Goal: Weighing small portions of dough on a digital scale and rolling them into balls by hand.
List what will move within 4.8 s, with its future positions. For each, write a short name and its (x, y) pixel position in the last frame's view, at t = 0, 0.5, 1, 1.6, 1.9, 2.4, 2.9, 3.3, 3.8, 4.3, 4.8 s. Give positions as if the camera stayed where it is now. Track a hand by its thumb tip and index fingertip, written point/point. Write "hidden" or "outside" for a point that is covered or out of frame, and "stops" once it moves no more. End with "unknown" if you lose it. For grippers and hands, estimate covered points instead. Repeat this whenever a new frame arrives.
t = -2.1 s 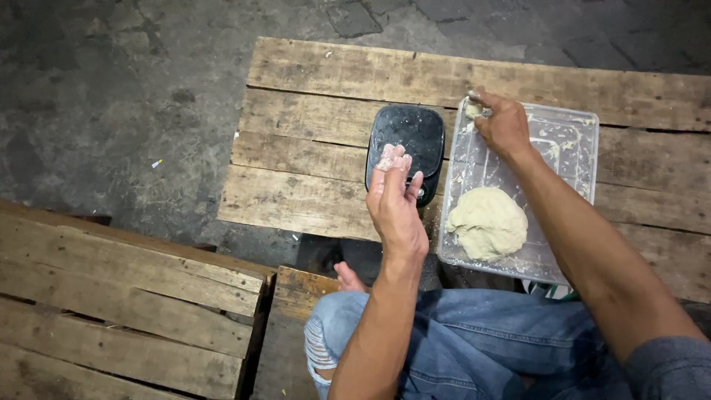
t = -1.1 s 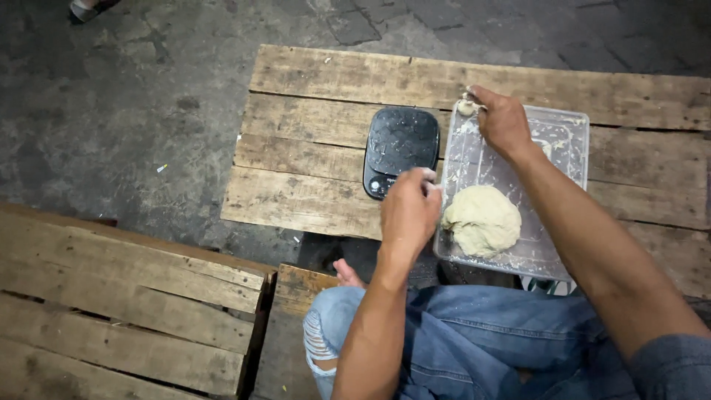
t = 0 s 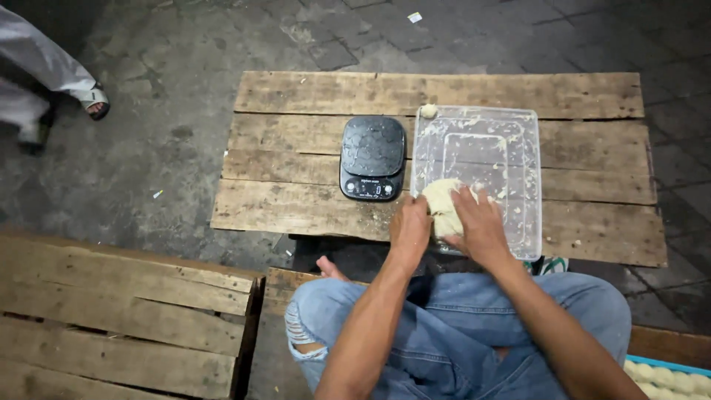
left hand: (427, 219)/(421, 210) (428, 217)/(422, 198) (429, 216)/(429, 209) (430, 217)/(425, 210) (429, 220)/(428, 213) (435, 224)/(421, 222) (420, 189)/(424, 189) (433, 207)/(423, 196) (437, 208)/(430, 202) (443, 203)/(439, 193) (462, 211)/(448, 191)
right hand: (446, 240)/(453, 192) (441, 229)/(451, 187) (442, 234)/(438, 192) (436, 222)/(428, 201) (437, 220)/(429, 205) (446, 213)/(435, 194) (448, 208)/(456, 177) (440, 220)/(445, 186) (444, 213)/(442, 195) (453, 215)/(454, 183) (479, 204)/(483, 198)

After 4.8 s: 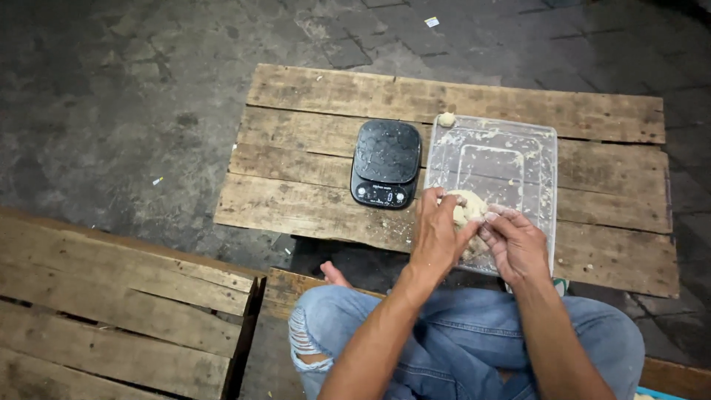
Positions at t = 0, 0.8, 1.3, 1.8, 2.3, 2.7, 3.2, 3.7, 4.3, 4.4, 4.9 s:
large dough lump: (465, 220) (467, 231) stops
small dough ball: hidden (473, 193) (441, 186) (408, 164) (391, 156) (384, 157) stops
left hand: (477, 225)/(464, 202) (452, 202)/(432, 189) (441, 196)/(437, 184) (396, 173)/(379, 154) (364, 142)/(371, 148) (319, 142)/(327, 140) (312, 144)/(315, 143) (293, 158)/(289, 152) (303, 160)/(299, 153) stops
right hand: (492, 217)/(496, 211) (487, 194)/(489, 186) (464, 189)/(462, 176) (416, 159)/(420, 154) (405, 156)/(408, 150) (390, 158)/(390, 149) (399, 153)/(399, 146) (470, 213)/(467, 200) (454, 234)/(447, 222) (454, 235)/(448, 225) (453, 225)/(454, 212)

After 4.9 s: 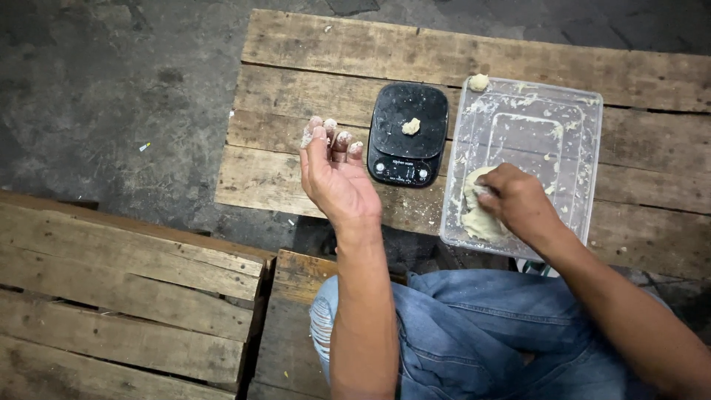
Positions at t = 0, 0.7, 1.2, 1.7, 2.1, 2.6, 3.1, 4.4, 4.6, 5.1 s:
large dough lump: (489, 203) (493, 205) (491, 203) (490, 199) (496, 206) (494, 203) (486, 196) (466, 191) stops
left hand: (320, 130)/(310, 120) (459, 176)/(453, 155) (486, 187)/(487, 179) (474, 189)/(469, 179) (522, 204)/(517, 171) (508, 184)/(501, 178) (496, 181)/(483, 169) (393, 130)/(385, 109) (349, 125)/(341, 111) (335, 126)/(325, 112)
right hand: (477, 199)/(479, 185) (503, 181)/(505, 167) (505, 178)/(512, 169) (547, 175)/(552, 166) (545, 184)/(529, 180) (553, 197)/(556, 180) (579, 211)/(602, 178) (571, 198)/(570, 191) (572, 195)/(567, 189) (571, 192)/(566, 188)

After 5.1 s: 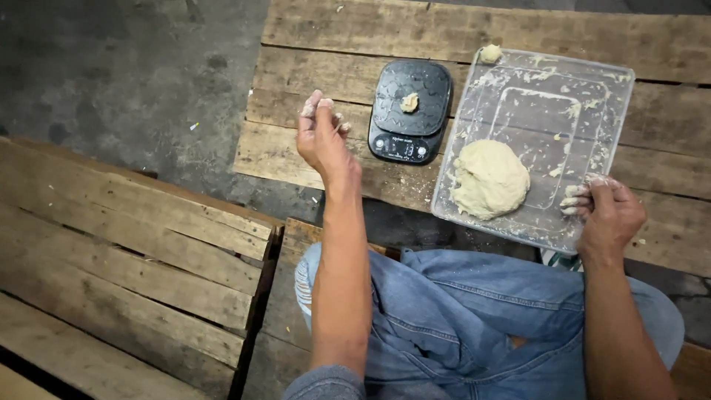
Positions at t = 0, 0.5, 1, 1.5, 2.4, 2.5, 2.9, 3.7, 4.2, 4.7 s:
large dough lump: (489, 179) (489, 179) (474, 180) (479, 180) (484, 177) stops
small dough ball: (410, 102) (410, 102) (410, 102) (410, 102) (415, 104) (415, 105) (415, 105) (410, 100) (410, 100) (398, 95)
left hand: (323, 105)/(317, 93) (435, 166)/(438, 148) (459, 173)/(455, 166) (430, 129)/(423, 124) (410, 111)/(407, 111) (408, 110)/(405, 104) (405, 110)/(400, 98) (354, 77)/(349, 68) (377, 96)/(371, 84) (415, 110)/(408, 92)
right hand: (598, 183)/(594, 178) (537, 195)/(552, 173) (464, 176)/(468, 164) (473, 181)/(478, 165) (545, 204)/(550, 191) (544, 205)/(549, 193) (545, 200)/(550, 187) (557, 186)/(560, 178) (557, 188)/(564, 176) (550, 188)/(554, 183)

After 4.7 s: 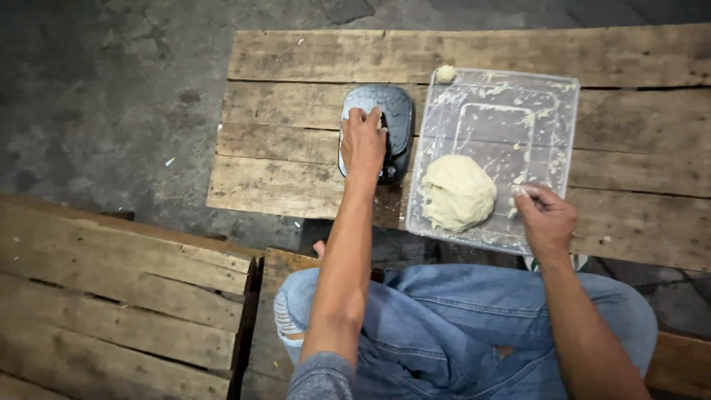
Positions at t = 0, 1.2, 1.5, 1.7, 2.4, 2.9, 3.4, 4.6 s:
small dough ball: (367, 118) hidden hidden hidden hidden hidden (464, 186) hidden
left hand: (386, 130)/(377, 114) (448, 166)/(473, 160) (431, 171)/(499, 167) (449, 181)/(458, 171) (445, 179)/(482, 160) (467, 162)/(493, 152) (465, 159)/(473, 155) (460, 165)/(489, 154)
right hand: (518, 193)/(521, 188) (449, 205)/(458, 178) (454, 189)/(458, 154) (421, 221)/(419, 179) (448, 190)/(447, 135) (438, 207)/(431, 158) (480, 163)/(496, 113) (445, 218)/(435, 179)

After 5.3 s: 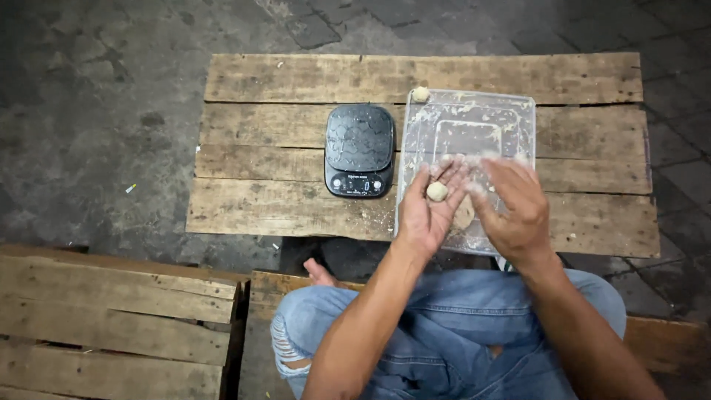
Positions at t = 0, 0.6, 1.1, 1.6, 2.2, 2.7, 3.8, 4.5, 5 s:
large dough lump: (424, 196) (424, 196) (424, 196) (424, 196) (424, 196) (424, 196) (456, 198) (463, 198) (463, 199)
small dough ball: (437, 191) (451, 138) (433, 97) (430, 98) (432, 99) hidden (446, 97) stops
left hand: (423, 164)/(445, 158) (380, 149)/(387, 138) (374, 144)/(379, 132) (391, 147)/(396, 144) (395, 146)/(401, 141) (396, 146)/(402, 141) (426, 204)/(421, 195) (448, 197)/(431, 196) (436, 209)/(429, 202)
right hand: (465, 191)/(478, 163) (449, 151)/(458, 131) (441, 106)/(436, 86) (443, 105)/(431, 85) (439, 105)/(435, 87) (421, 106)/(419, 90) (442, 232)/(446, 194) (441, 230)/(444, 193) (441, 222)/(437, 193)

